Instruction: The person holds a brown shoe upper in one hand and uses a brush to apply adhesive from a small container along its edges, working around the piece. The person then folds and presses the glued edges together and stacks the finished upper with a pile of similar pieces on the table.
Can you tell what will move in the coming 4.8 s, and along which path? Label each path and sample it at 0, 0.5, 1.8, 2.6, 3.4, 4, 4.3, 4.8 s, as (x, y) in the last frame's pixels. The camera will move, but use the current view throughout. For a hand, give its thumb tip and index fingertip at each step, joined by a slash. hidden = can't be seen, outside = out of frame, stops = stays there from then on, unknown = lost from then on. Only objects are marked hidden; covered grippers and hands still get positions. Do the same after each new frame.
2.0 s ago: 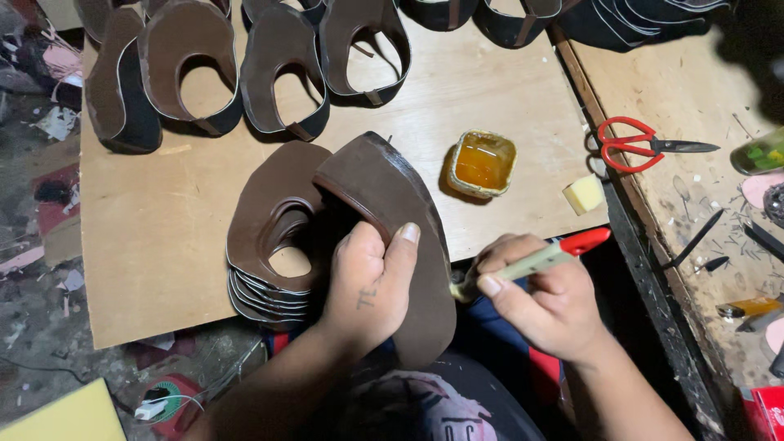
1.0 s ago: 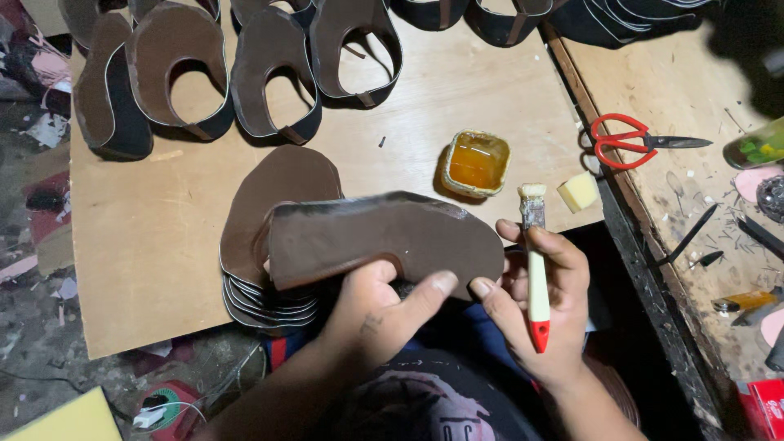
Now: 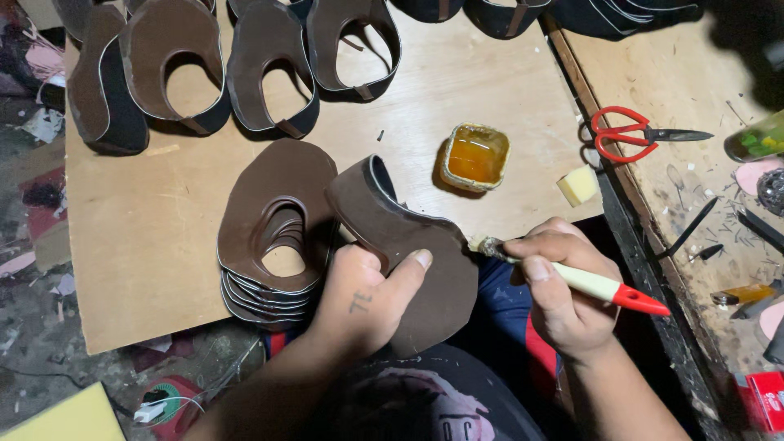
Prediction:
brush with cream and red handle: (572, 278) (560, 291) (566, 280) (515, 179) (533, 213) (544, 243) (518, 266) (481, 263)
brown and black shoe upper: (410, 243) (392, 228) (379, 216) (363, 232) (385, 246) (377, 238) (373, 236) (369, 222)
left hand: (426, 262)/(421, 276) (408, 244)/(420, 252) (390, 232)/(406, 213) (387, 267)/(407, 253) (403, 289)/(420, 281) (399, 281)/(415, 258) (397, 277)/(409, 241) (404, 252)/(426, 236)
right hand: (528, 260)/(510, 247) (528, 275)/(509, 264) (528, 260)/(512, 235) (498, 181)/(496, 177) (489, 222)/(486, 213) (490, 248)/(489, 237) (473, 270)/(471, 261) (443, 286)/(482, 233)

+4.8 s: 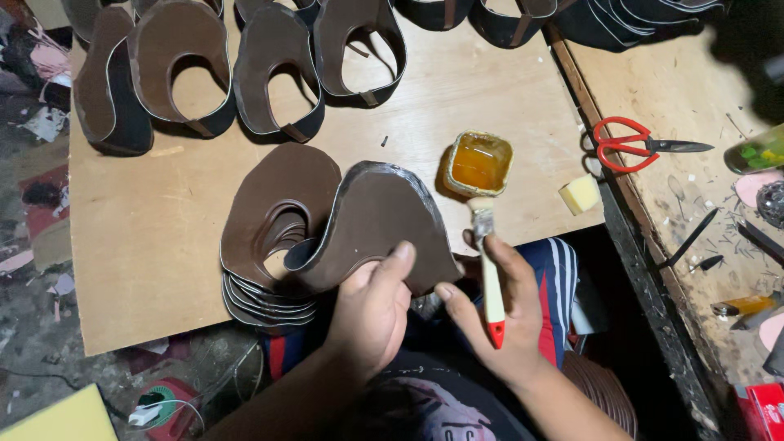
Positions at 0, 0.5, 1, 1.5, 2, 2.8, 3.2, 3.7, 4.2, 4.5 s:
brush with cream and red handle: (489, 272) (520, 266) (516, 290) (509, 155) (534, 200) (522, 255) (513, 264) (542, 265) (533, 288) (520, 301)
brown and black shoe upper: (377, 229) (386, 224) (378, 223) (396, 234) (408, 239) (420, 243) (417, 236) (424, 242) (419, 236) (412, 234)
left hand: (412, 259)/(434, 243) (422, 271)/(432, 248) (415, 271)/(424, 247) (431, 314)/(444, 267) (407, 260)/(426, 250) (418, 256)/(434, 258) (414, 250)/(430, 250) (434, 280)/(437, 226) (422, 262)/(427, 219) (422, 259)/(422, 215)
right hand: (451, 294)/(491, 241) (507, 267)/(489, 243) (489, 279)/(478, 266) (488, 165)/(501, 162) (508, 203)/(502, 203) (486, 254)/(487, 239) (479, 272)/(477, 262) (502, 262)/(502, 248) (490, 282)/(490, 269) (482, 291)/(484, 282)

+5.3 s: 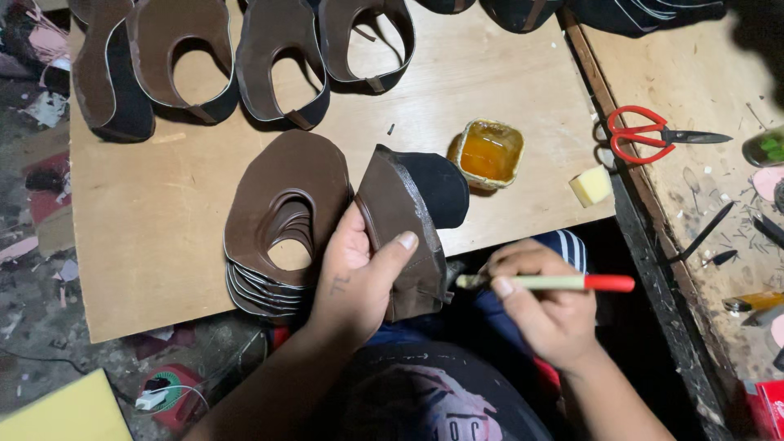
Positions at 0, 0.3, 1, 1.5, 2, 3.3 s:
brush with cream and red handle: (544, 282) (533, 207) (544, 195) stops
brown and black shoe upper: (407, 220) (429, 209) (459, 226) (538, 218) (483, 264) (731, 54)
left hand: (408, 242)/(411, 196) (422, 262)/(433, 229) (468, 313)/(489, 295) (448, 315)/(462, 296) (363, 222)/(442, 235) (362, 282)/(349, 247)
right hand: (507, 274)/(508, 262) (513, 210)/(521, 207) (549, 214)/(507, 211) (573, 214)/(580, 186) (575, 252)/(566, 220) outside

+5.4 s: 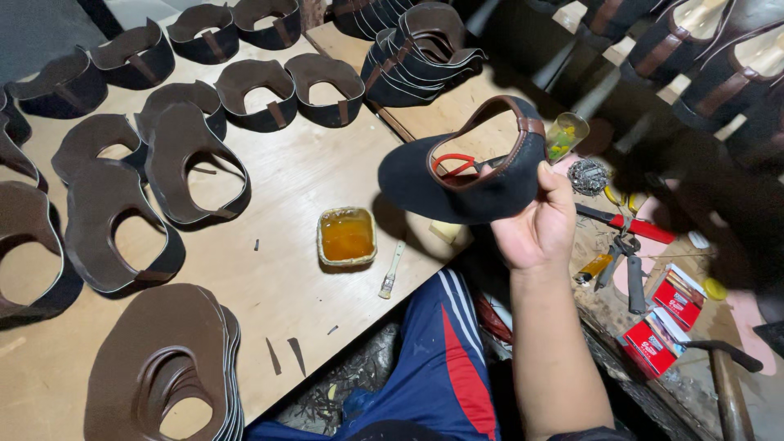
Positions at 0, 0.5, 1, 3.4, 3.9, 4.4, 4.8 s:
brown and black shoe upper: (463, 172) (497, 73) (462, 122) (455, 126) stops
brown and black shoe upper: (159, 361) (159, 361) (159, 361) (159, 361) (159, 361) (160, 370) (132, 359)
right hand: (544, 169)/(531, 143) (489, 107)/(499, 91) (422, 134)/(428, 123) (731, 205)/outside (708, 227)/(763, 217) (485, 288)/(498, 292) (279, 395)/(282, 379)

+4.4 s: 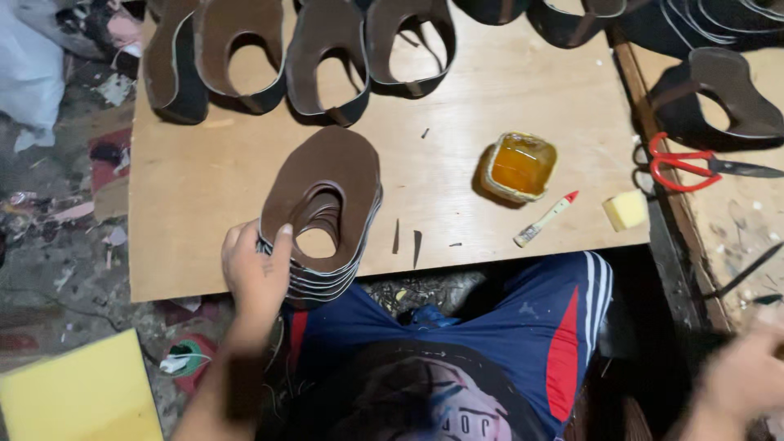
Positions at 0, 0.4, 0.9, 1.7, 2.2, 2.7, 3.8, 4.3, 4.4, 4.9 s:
brush with cream and red handle: (546, 218) (546, 218) (546, 218) (546, 218) (546, 218) (546, 218) (610, 183) (571, 154) (567, 177) (548, 237)
brown and black shoe upper: (321, 196) (306, 176) (391, 312) (436, 266) (443, 304) (425, 291) (374, 261) (374, 282) (373, 279) (404, 276)
left hand: (286, 231)/(268, 220) (233, 220)/(225, 214) (318, 289)/(309, 255) (345, 272)/(356, 253) (398, 374)/(396, 345) (383, 338)/(392, 331) (359, 303)/(378, 259) (360, 258)/(378, 255) (353, 253)/(373, 244) (400, 263)/(418, 243)
right hand: (692, 294)/(707, 307) (438, 269)/(445, 257) (416, 287)/(409, 253) (505, 270)/(474, 254) (443, 325)/(431, 286) (423, 306)/(421, 255) (572, 181)/(579, 179) (538, 163)/(552, 158) (551, 176)/(559, 172) (515, 251)/(531, 224)

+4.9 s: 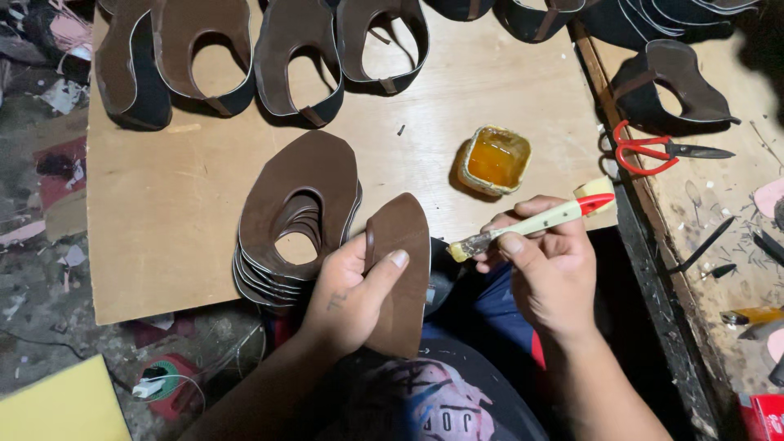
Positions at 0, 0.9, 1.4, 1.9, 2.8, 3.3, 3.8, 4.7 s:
brush with cream and red handle: (530, 225) (508, 262) (491, 262) (494, 271) (540, 252) (529, 283) (533, 303) (529, 299)
brown and black shoe upper: (398, 272) (394, 260) (398, 255) (394, 246) (413, 238) (404, 220) (406, 227) (411, 219)
left hand: (400, 259)/(416, 238) (397, 251)/(409, 231) (403, 252)/(412, 232) (387, 245)/(399, 219) (422, 303)/(421, 234) (409, 269)/(420, 232) (404, 262)/(423, 236) (406, 265)/(423, 240)
right hand: (512, 239)/(525, 212) (465, 276)/(477, 252) (455, 277)/(462, 256) (463, 286)/(468, 264) (496, 260)/(511, 239) (489, 288)/(504, 270) (494, 294)/(514, 280) (482, 298)/(496, 288)

